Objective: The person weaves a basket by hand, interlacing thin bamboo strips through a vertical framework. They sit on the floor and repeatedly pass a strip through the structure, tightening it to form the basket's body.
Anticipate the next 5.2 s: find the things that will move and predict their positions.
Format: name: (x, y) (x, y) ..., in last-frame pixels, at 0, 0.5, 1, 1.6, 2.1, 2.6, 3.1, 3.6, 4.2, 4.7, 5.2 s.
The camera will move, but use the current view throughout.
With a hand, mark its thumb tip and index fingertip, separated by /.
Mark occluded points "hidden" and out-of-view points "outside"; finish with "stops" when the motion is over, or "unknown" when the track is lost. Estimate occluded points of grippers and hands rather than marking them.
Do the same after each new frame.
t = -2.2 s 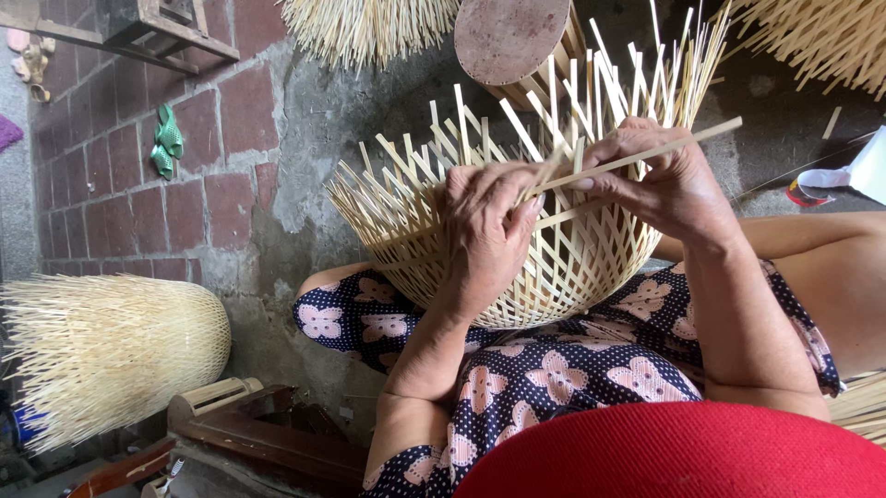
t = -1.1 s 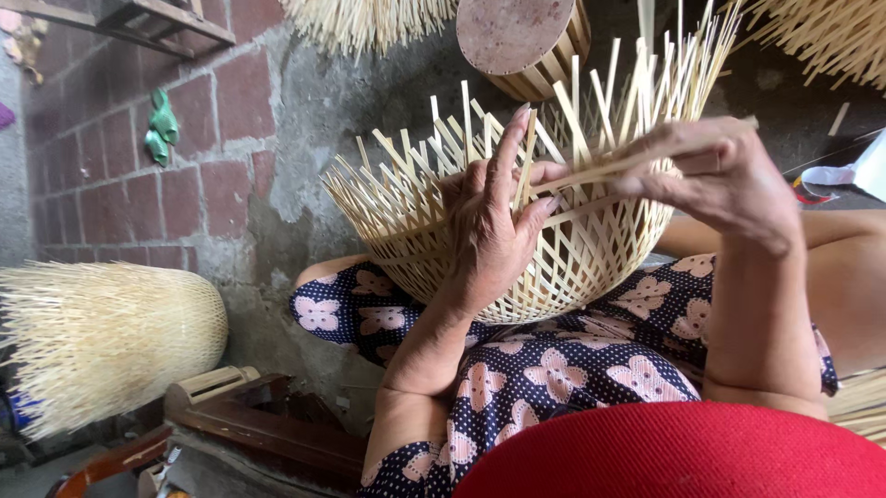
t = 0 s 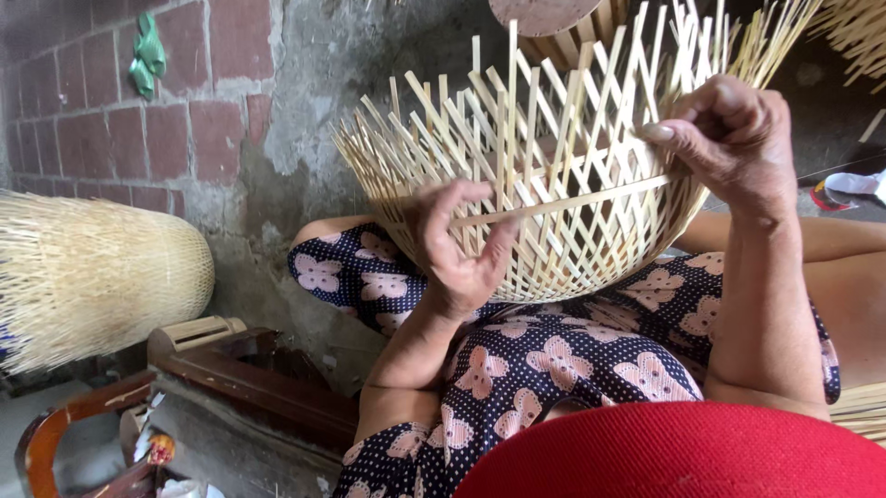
half-woven bamboo basket: (547, 180) (535, 179) (535, 179) (520, 188) (531, 190) (523, 190) (513, 199) (506, 202) (510, 205) (512, 204) (501, 202)
thin bamboo weaving strip: (609, 147) (603, 150) (607, 153) (598, 154) (619, 156) (600, 165) (598, 165) (600, 165) (625, 160) (631, 159) (632, 152)
left hand: (516, 218)/(460, 184) (518, 264)/(470, 209) (493, 242)/(460, 203) (492, 247)/(478, 253) (566, 213)/(542, 174) (566, 223)/(548, 180) (570, 230)/(550, 184) (572, 228)/(556, 187) (571, 226)/(540, 193) (572, 232)/(548, 195) (570, 224)/(549, 188)
right hand: (668, 122)/(680, 140) (662, 119)/(678, 139) (657, 125)/(681, 145) (659, 127)/(675, 145) (660, 136)/(677, 151) (643, 143)/(720, 101) (580, 138)/(588, 124) (555, 142)/(563, 138) (541, 159)/(535, 135) (548, 155)/(553, 139) (538, 162)/(535, 125)

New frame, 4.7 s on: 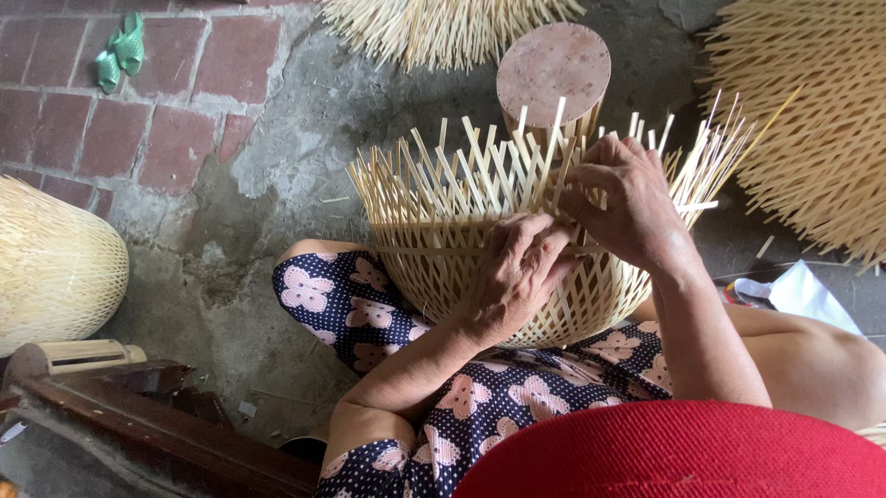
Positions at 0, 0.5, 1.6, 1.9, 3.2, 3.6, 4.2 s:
thin bamboo weaving strip: (637, 214) (640, 208) (634, 204) (635, 204) (620, 204) (634, 196) (622, 196)
left hand: (574, 269)/(567, 231) (575, 261)/(568, 225) (574, 258)/(566, 230) (575, 257)/(566, 229) (573, 244)/(552, 199) (568, 240)/(548, 196) (531, 232)/(493, 189)
right hand: (564, 200)/(569, 188) (559, 203)/(562, 171) (536, 196)/(541, 184) (528, 198)/(535, 181) (671, 194)/(676, 213) (749, 187)/(731, 172) (703, 186)/(698, 160)

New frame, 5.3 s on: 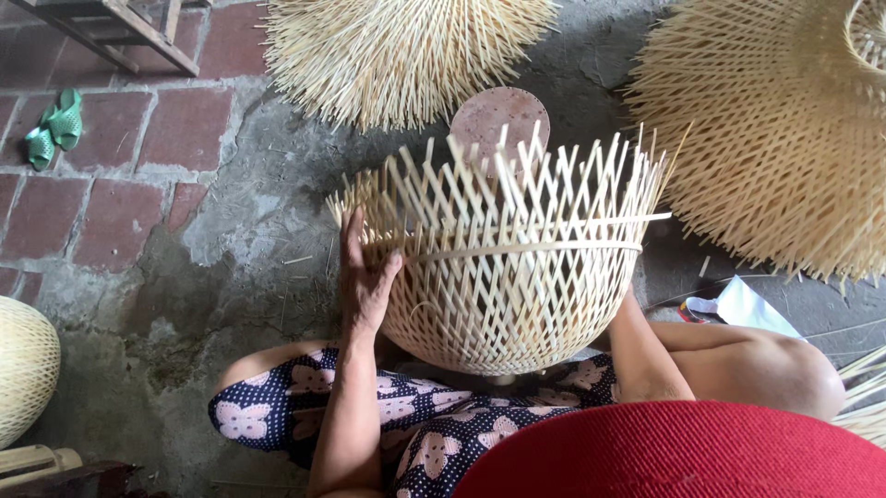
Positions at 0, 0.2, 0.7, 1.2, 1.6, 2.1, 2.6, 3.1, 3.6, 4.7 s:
half-woven bamboo basket: (501, 256) (504, 251) (495, 263) (502, 267) (502, 265) (493, 272) (492, 272) (494, 284) stops
thin bamboo weaving strip: (588, 221) (595, 214) (569, 220) (556, 228) (548, 222) (534, 232) (540, 228) (537, 250) (541, 253) (547, 270)
left hand: (394, 263)/(353, 211) (402, 244)/(360, 199) (352, 250)/(341, 217) (353, 266)/(338, 238) (365, 273)/(347, 244) (347, 283)/(337, 251) (347, 276)/(343, 255) (489, 276)/(467, 240) (493, 268)/(480, 233) (515, 287)/(490, 238)
right hand: (601, 221)/(581, 226) (599, 218)/(581, 222) (629, 226)/(618, 226) (600, 245)/(612, 230) (621, 206)/(603, 206) (610, 231)/(602, 223) (653, 211)/(632, 217) (577, 247)/(584, 234) (573, 245)/(581, 251) (547, 258)/(554, 247)

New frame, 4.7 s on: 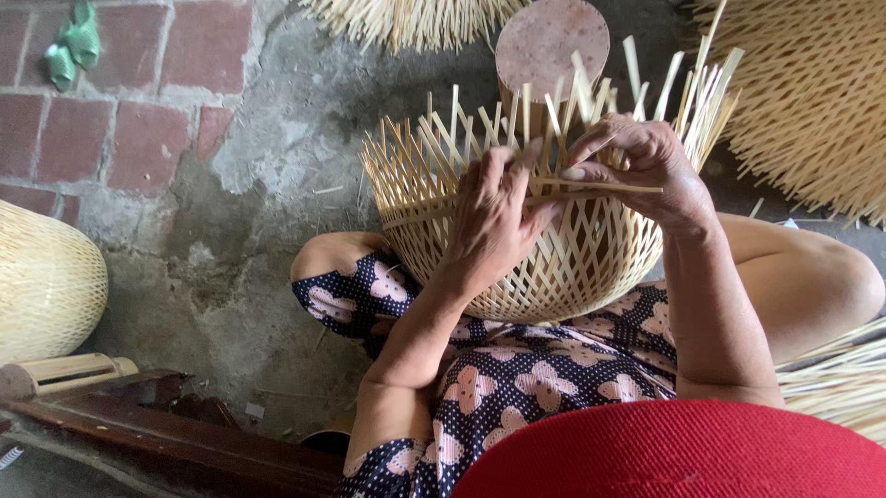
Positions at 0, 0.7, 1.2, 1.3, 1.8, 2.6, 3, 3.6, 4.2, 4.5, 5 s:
thin bamboo weaving strip: (595, 187) (591, 171) (583, 180) (584, 180) (583, 183) (579, 180) (577, 181) (581, 181) (580, 174) stops
left hand: (556, 210)/(531, 155) (549, 190)/(534, 159) (552, 191)/(538, 176) (556, 192)/(537, 175) (558, 193)/(543, 177) (558, 194)/(544, 174) (561, 195)/(543, 177) (553, 196)/(552, 168) (554, 201)/(546, 169) (557, 199)/(543, 157) (539, 182)/(541, 166)
right hand: (597, 172)/(607, 158) (626, 175)/(629, 169) (585, 194)/(586, 173) (575, 191)/(580, 169) (571, 189)/(579, 182) (569, 174)/(571, 161) (568, 179)/(572, 157) (572, 181)/(577, 173) (568, 191)/(574, 162) (553, 161)/(567, 153) (605, 173)/(606, 161)

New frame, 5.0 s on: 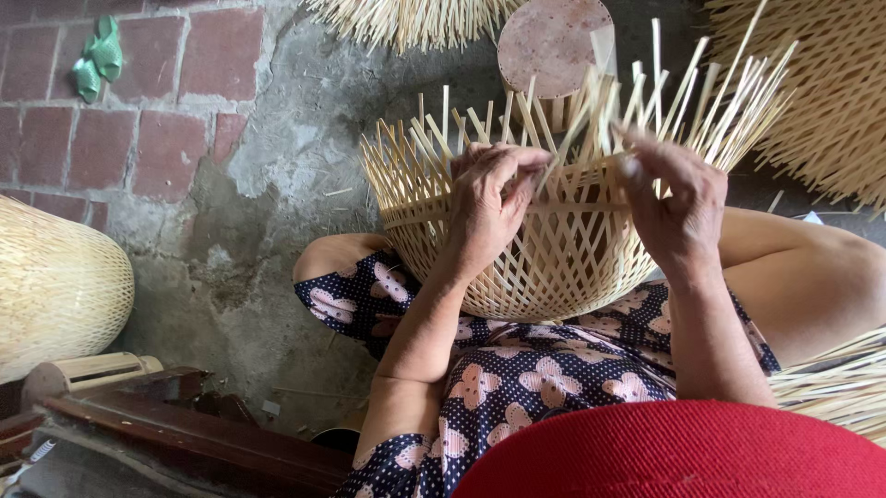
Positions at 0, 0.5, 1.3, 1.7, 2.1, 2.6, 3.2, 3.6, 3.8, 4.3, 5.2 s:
thin bamboo weaving strip: (581, 166) (588, 169) (616, 162) (608, 155) (599, 158) (588, 159) (586, 163) (584, 167) (592, 169) (615, 157) (594, 172)
left hand: (543, 176)/(544, 159) (546, 176)/(542, 145) (568, 182)/(568, 151) (564, 176)/(558, 131) (571, 176)/(552, 101) (570, 175)/(563, 147) (565, 174)/(556, 124) (585, 214)/(560, 122) (589, 214)/(580, 146) (576, 181)/(579, 125) (584, 195)/(578, 170)
right hand: (611, 165)/(613, 153) (612, 165)/(622, 167) (614, 249)/(618, 204) (637, 194)/(637, 183) (611, 178)/(625, 165) (577, 173)/(579, 166) (612, 164)/(622, 154) (606, 164)/(618, 169) (608, 165)/(618, 167) (645, 191)/(643, 184) (590, 177)/(594, 161)

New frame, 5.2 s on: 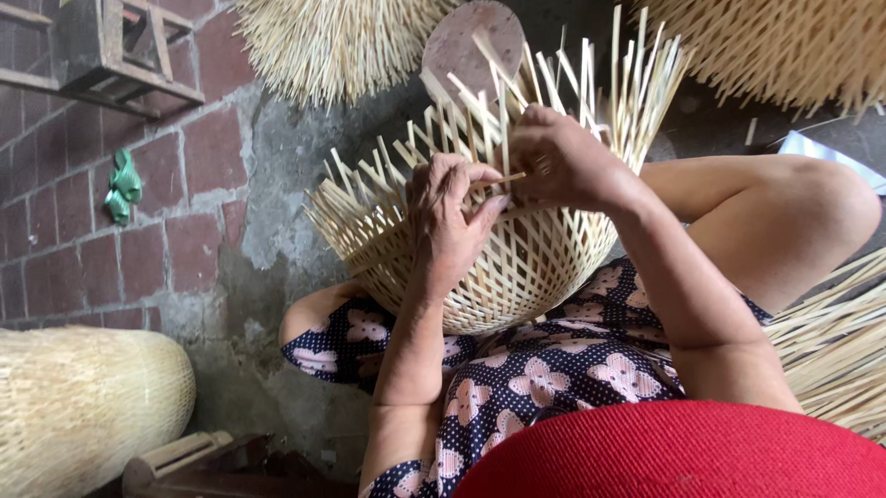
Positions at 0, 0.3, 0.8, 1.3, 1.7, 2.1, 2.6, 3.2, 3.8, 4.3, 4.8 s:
thin bamboo weaving strip: (509, 178) (503, 170) (508, 173) (504, 183) (506, 172) (503, 172) (496, 176) (532, 173) (512, 163) (514, 168) (506, 169)
left hand: (510, 201)/(492, 182) (511, 193)/(481, 145) (504, 192)/(483, 161) (499, 195)/(484, 178) (501, 198)/(489, 169) (500, 195)/(486, 171) (499, 194)/(480, 171) (500, 193)/(485, 177) (486, 183)/(476, 155) (475, 177)/(462, 144) (496, 179)/(471, 140)
right hand: (509, 184)/(509, 169) (528, 170)/(526, 168) (527, 174)/(523, 172) (528, 168)/(526, 170) (532, 158)/(517, 157) (518, 165)/(514, 163) (500, 176)/(489, 141) (519, 176)/(525, 176) (534, 168)/(540, 157) (540, 178)/(535, 159) (518, 156)/(541, 162)

